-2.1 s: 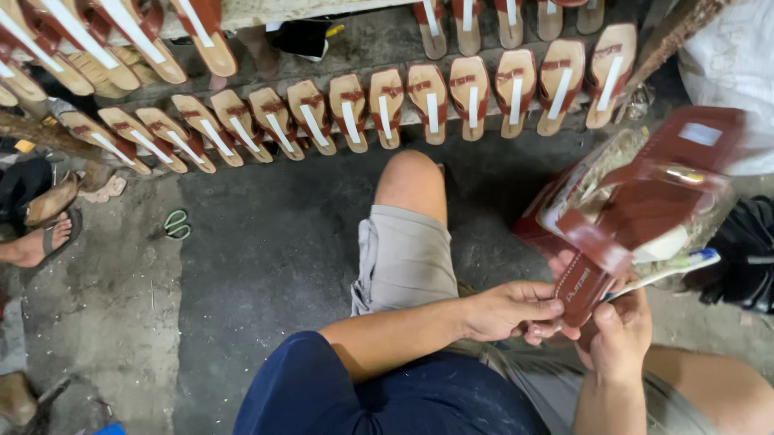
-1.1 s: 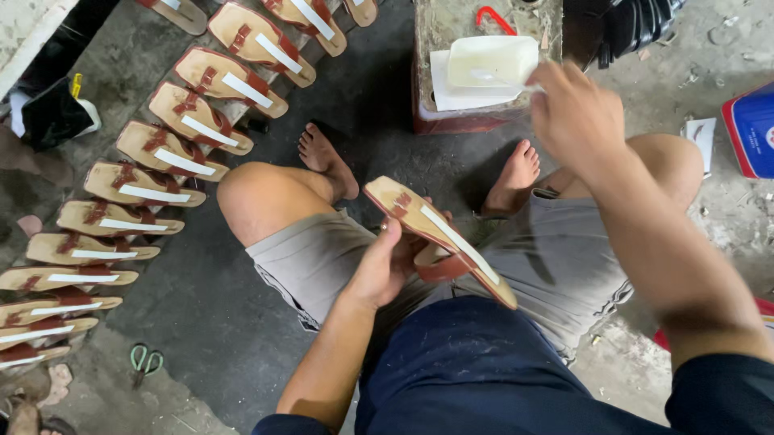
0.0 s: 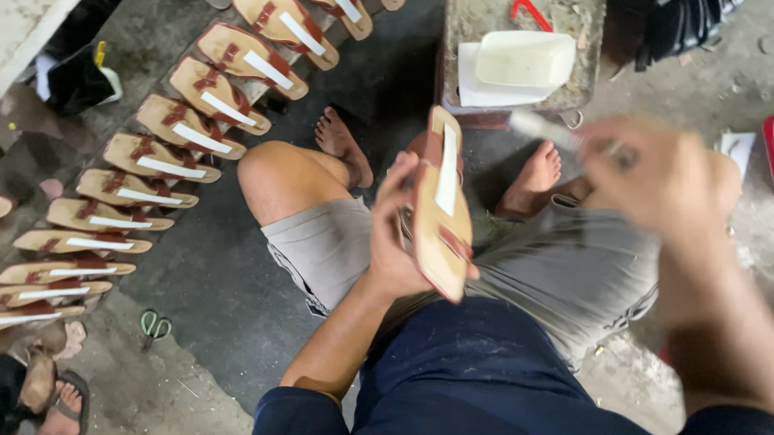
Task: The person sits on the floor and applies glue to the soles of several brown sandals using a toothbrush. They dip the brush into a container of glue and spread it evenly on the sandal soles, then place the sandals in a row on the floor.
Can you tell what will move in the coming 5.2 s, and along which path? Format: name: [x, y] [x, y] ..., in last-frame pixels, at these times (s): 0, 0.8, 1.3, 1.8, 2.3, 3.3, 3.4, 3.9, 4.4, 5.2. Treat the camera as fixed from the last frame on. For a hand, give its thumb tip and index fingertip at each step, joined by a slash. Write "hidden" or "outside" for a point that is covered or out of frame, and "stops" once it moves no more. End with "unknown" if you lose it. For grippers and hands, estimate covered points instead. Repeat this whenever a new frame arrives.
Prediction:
brown sandal with tan sole: [443, 203] [470, 209] [465, 205] [458, 203] [470, 234] [462, 259] [459, 260] [452, 267] [451, 259] [451, 257]
white and blue toothbrush: [566, 138] [518, 240] [509, 245] [513, 262] [514, 258] [523, 212] [523, 215] [524, 227] [519, 240] [519, 240]
left hand: [477, 277]/[416, 192] [497, 284]/[454, 234] [500, 282]/[449, 227] [483, 264]/[441, 201] [484, 297]/[449, 206] [442, 272]/[473, 192] [440, 267]/[471, 193] [432, 251]/[469, 189] [417, 228]/[461, 184] [414, 212]/[461, 180]
right hand: [590, 152]/[583, 136] [531, 234]/[529, 226] [519, 248]/[518, 238] [519, 259]/[521, 251] [522, 254]/[519, 247] [530, 212]/[537, 210] [530, 214]/[538, 210] [532, 218]/[542, 213] [533, 230]/[536, 229] [528, 230]/[529, 232]

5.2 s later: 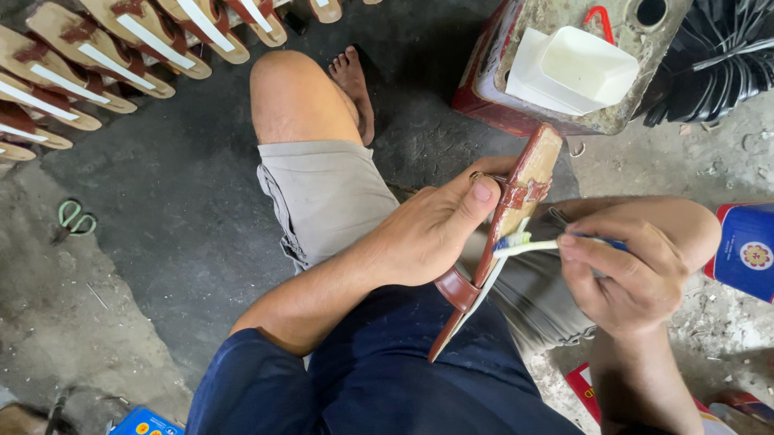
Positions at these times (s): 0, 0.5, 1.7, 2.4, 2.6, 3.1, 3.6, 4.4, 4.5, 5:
brown sandal with tan sole: [497, 244] [482, 253] [439, 187] [500, 243] [500, 233] [491, 196] [498, 209] [503, 209] [504, 208] [482, 184]
white and blue toothbrush: [556, 244] [543, 232] [644, 110] [550, 205] [546, 220] [543, 235] [551, 240] [554, 244] [554, 248] [545, 264]
left hand: [486, 184]/[520, 168] [450, 183]/[509, 210] [440, 202]/[409, 121] [488, 280]/[482, 153] [493, 270]/[477, 139] [491, 250]/[447, 114] [495, 270]/[455, 128] [501, 275]/[459, 132] [502, 274]/[459, 130] [492, 241]/[426, 114]
right hand: [565, 237]/[573, 238] [551, 230]/[561, 230] [664, 111]/[663, 103] [557, 206]/[565, 199] [555, 219]/[560, 211] [551, 236]/[558, 227] [564, 239]/[570, 229] [564, 238]/[576, 234] [563, 242]/[575, 236] [558, 258]/[566, 250]

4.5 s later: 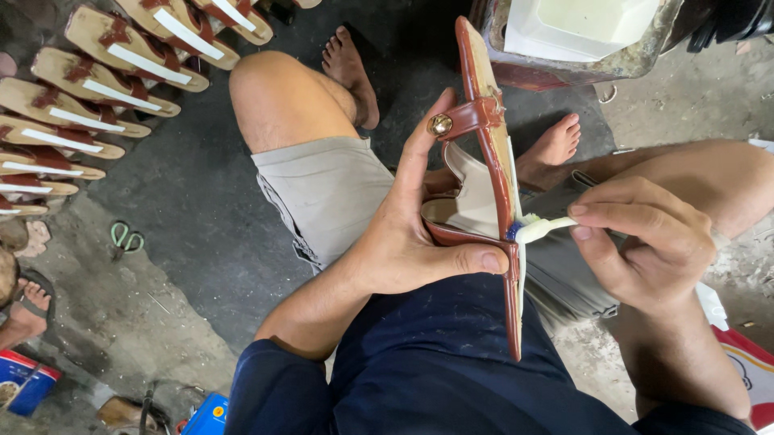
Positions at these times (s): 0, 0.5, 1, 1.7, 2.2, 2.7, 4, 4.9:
brown sandal with tan sole: [496, 190] [468, 166] [447, 151] [474, 137] [490, 126] [445, 137] [478, 134] [506, 187]
white and blue toothbrush: [565, 221] [556, 240] [563, 238] [556, 303] [616, 108] outside [529, 224] [556, 149]
left hand: [499, 263]/[437, 108] [482, 230]/[400, 94] [483, 222]/[373, 95] [452, 142]/[410, 78] [497, 165]/[472, 93] [466, 176]/[405, 93] [471, 181]/[472, 171] [491, 219]/[505, 152]
right hand: [575, 213]/[587, 206] [570, 231]/[577, 223] [575, 234]/[587, 227] [530, 244]/[568, 231] [595, 133]/[611, 118] [611, 5]/outside [534, 226]/[538, 214] [563, 161]/[571, 142]

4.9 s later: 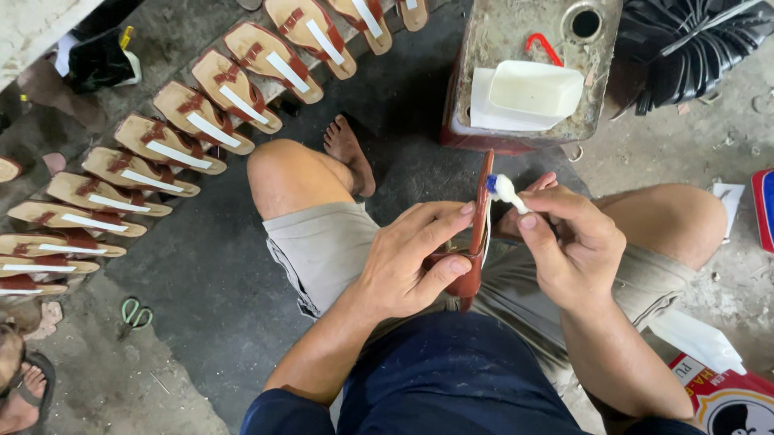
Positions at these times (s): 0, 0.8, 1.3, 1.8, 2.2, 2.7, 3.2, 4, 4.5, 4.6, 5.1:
brown sandal with tan sole: [476, 236] [460, 259] [457, 254] [460, 259] [443, 215] [518, 185] [574, 190] [176, 132] outside [1, 99] [1, 99]
white and blue toothbrush: [519, 205] [520, 228] [514, 238] [503, 250] [504, 264] [504, 253] [636, 104] [595, 203] [591, 185] [581, 193] [689, 200]
left hand: [468, 262]/[471, 209] [444, 249]/[458, 196] [438, 236]/[454, 186] [432, 238]/[451, 192] [388, 183]/[415, 139] [494, 246]/[417, 162] [477, 253]/[473, 165] [18, 62]/outside [7, 79]/outside [90, 88]/outside [630, 325]/[625, 250]
right hand: [526, 215]/[529, 200] [525, 227]/[531, 220] [517, 232]/[523, 226] [509, 241]/[511, 239] [528, 261]/[530, 253] [519, 198]/[510, 180] [582, 177]/[555, 147] [576, 187]/[575, 194] [562, 184]/[570, 187] [545, 197]/[551, 203] [625, 197]/[646, 186]

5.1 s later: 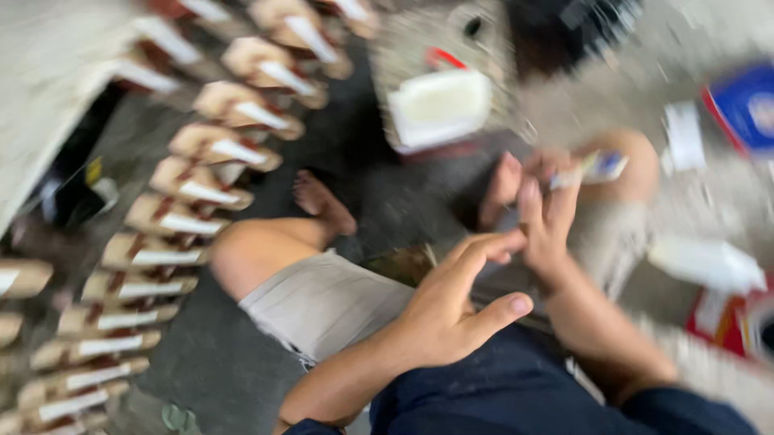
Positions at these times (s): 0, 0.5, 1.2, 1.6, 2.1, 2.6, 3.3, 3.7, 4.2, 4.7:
white and blue toothbrush: [580, 174] [631, 184] [713, 206] [759, 227] outside [708, 172] [532, 163] [546, 172] [543, 193] [542, 190]
white plastic jug with handle: [708, 262] [708, 262] [708, 262] [708, 262] [708, 262] [577, 169] [495, 173] [519, 194] [519, 216] [522, 202]
left hand: [522, 311]/[509, 243] [568, 431]/outside [413, 260]/[420, 274] [430, 289]/[427, 263] [516, 272]/[510, 207] [497, 251]/[486, 138] [355, 169]/[345, 138] [372, 204]/[371, 174] [390, 229]/[374, 199] [390, 205]/[370, 180]
right hand: [528, 187]/[541, 173] [571, 179]/[592, 184] [684, 191]/[693, 208] [753, 251]/[757, 244] [765, 276]/outside [616, 200]/[666, 180] [468, 210]/[505, 174] [497, 225]/[531, 186] [505, 238]/[527, 198] [498, 229]/[529, 195]

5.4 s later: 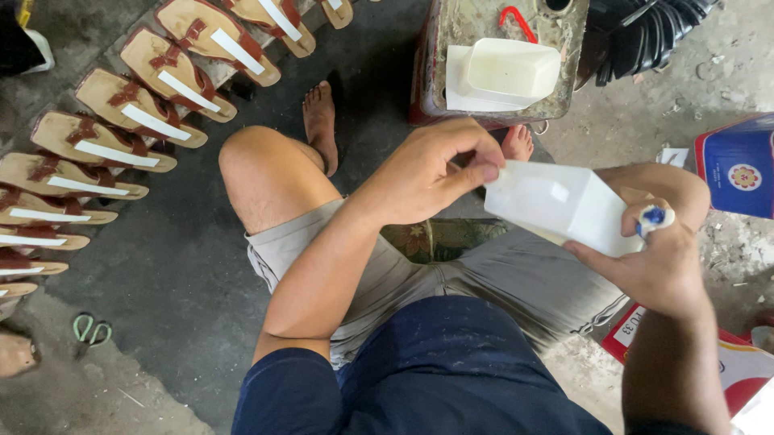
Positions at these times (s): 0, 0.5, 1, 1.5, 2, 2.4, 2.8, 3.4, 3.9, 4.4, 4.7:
white and blue toothbrush: [649, 222] [650, 212] [653, 215] [651, 209] [365, 229] [260, 311] [289, 280] [317, 253] [316, 251] [321, 242] [332, 255]
white plastic jug with handle: [560, 207] [564, 220] [567, 227] [567, 182] [343, 281] [313, 300] [329, 279] [336, 281] [333, 276] stops
left hand: [493, 172]/[493, 163] [516, 177]/[526, 157] [510, 179]/[509, 170] [504, 238]/[471, 138] [323, 364]/[262, 287] [280, 347]/[272, 301] [304, 304]/[308, 280] [314, 300]/[318, 281] [310, 295]/[314, 276] [312, 293]/[311, 263] [314, 303]/[310, 270]
right hand: [577, 250]/[629, 235] [563, 257]/[587, 195] [577, 267]/[606, 229] [537, 257]/[579, 179] [347, 295]/[341, 266] [286, 344]/[271, 325] [307, 312]/[308, 294] [319, 298]/[324, 277] [319, 292]/[326, 276] [327, 289]/[325, 266] [329, 294]/[327, 277]

